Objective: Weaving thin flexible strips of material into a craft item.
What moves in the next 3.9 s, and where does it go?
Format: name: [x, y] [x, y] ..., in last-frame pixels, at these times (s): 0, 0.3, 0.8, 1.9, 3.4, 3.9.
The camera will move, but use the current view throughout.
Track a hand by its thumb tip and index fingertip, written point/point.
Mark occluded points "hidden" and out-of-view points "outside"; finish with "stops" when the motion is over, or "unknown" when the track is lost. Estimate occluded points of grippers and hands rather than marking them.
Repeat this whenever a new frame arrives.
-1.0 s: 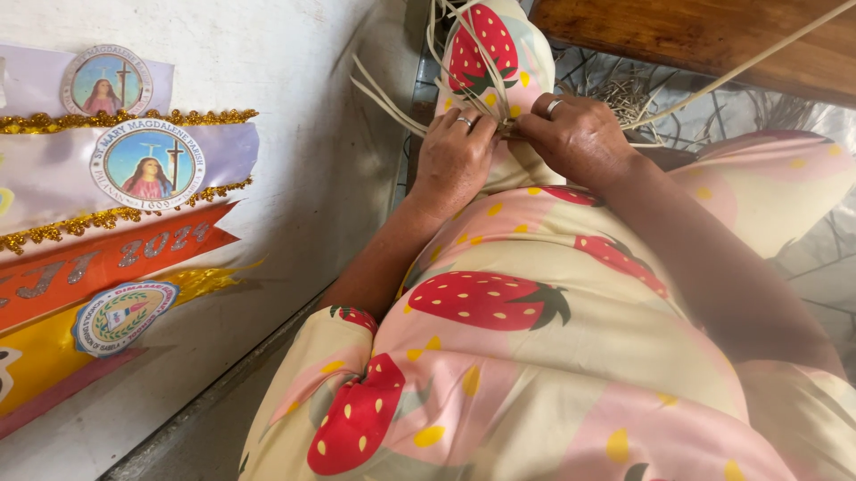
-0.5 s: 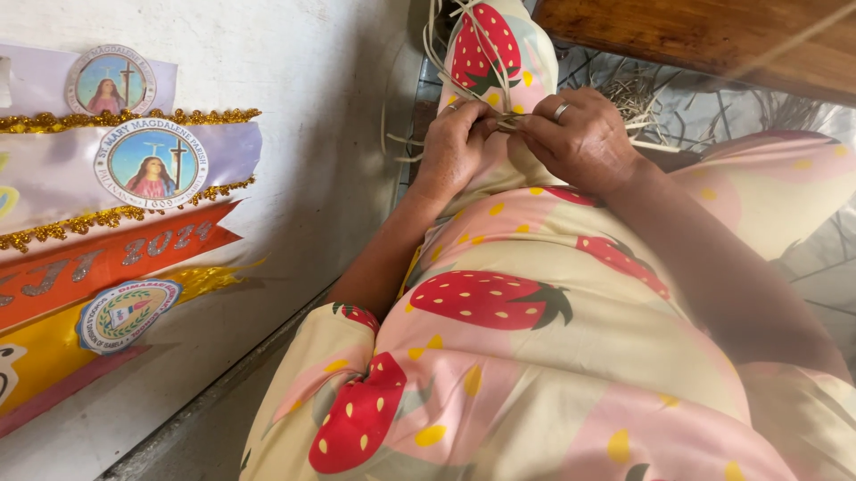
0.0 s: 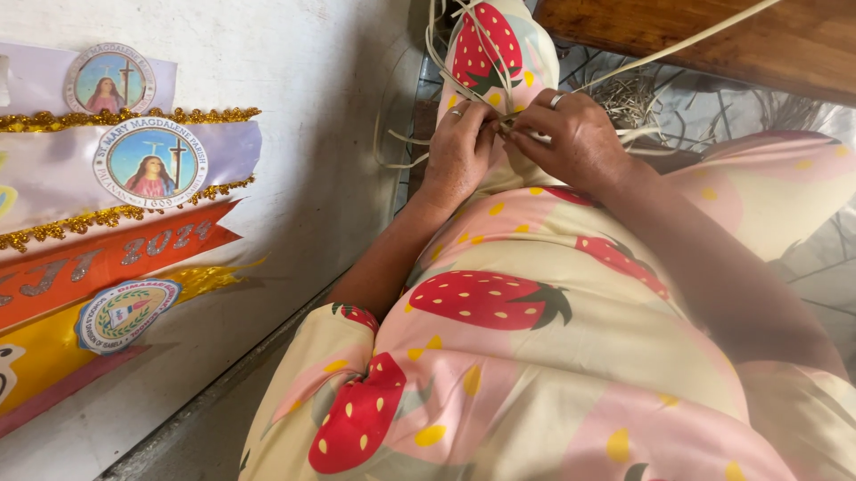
left hand: [493, 128]/[495, 119] [498, 132]/[499, 123] [495, 134]/[493, 127] [496, 111]/[490, 120] [501, 133]/[496, 127] [498, 125]/[491, 121]
right hand: [518, 134]/[521, 129] [512, 114]/[519, 105] [503, 113]/[513, 113] [505, 134]/[497, 119] [527, 158]/[521, 144] [652, 8]/outside

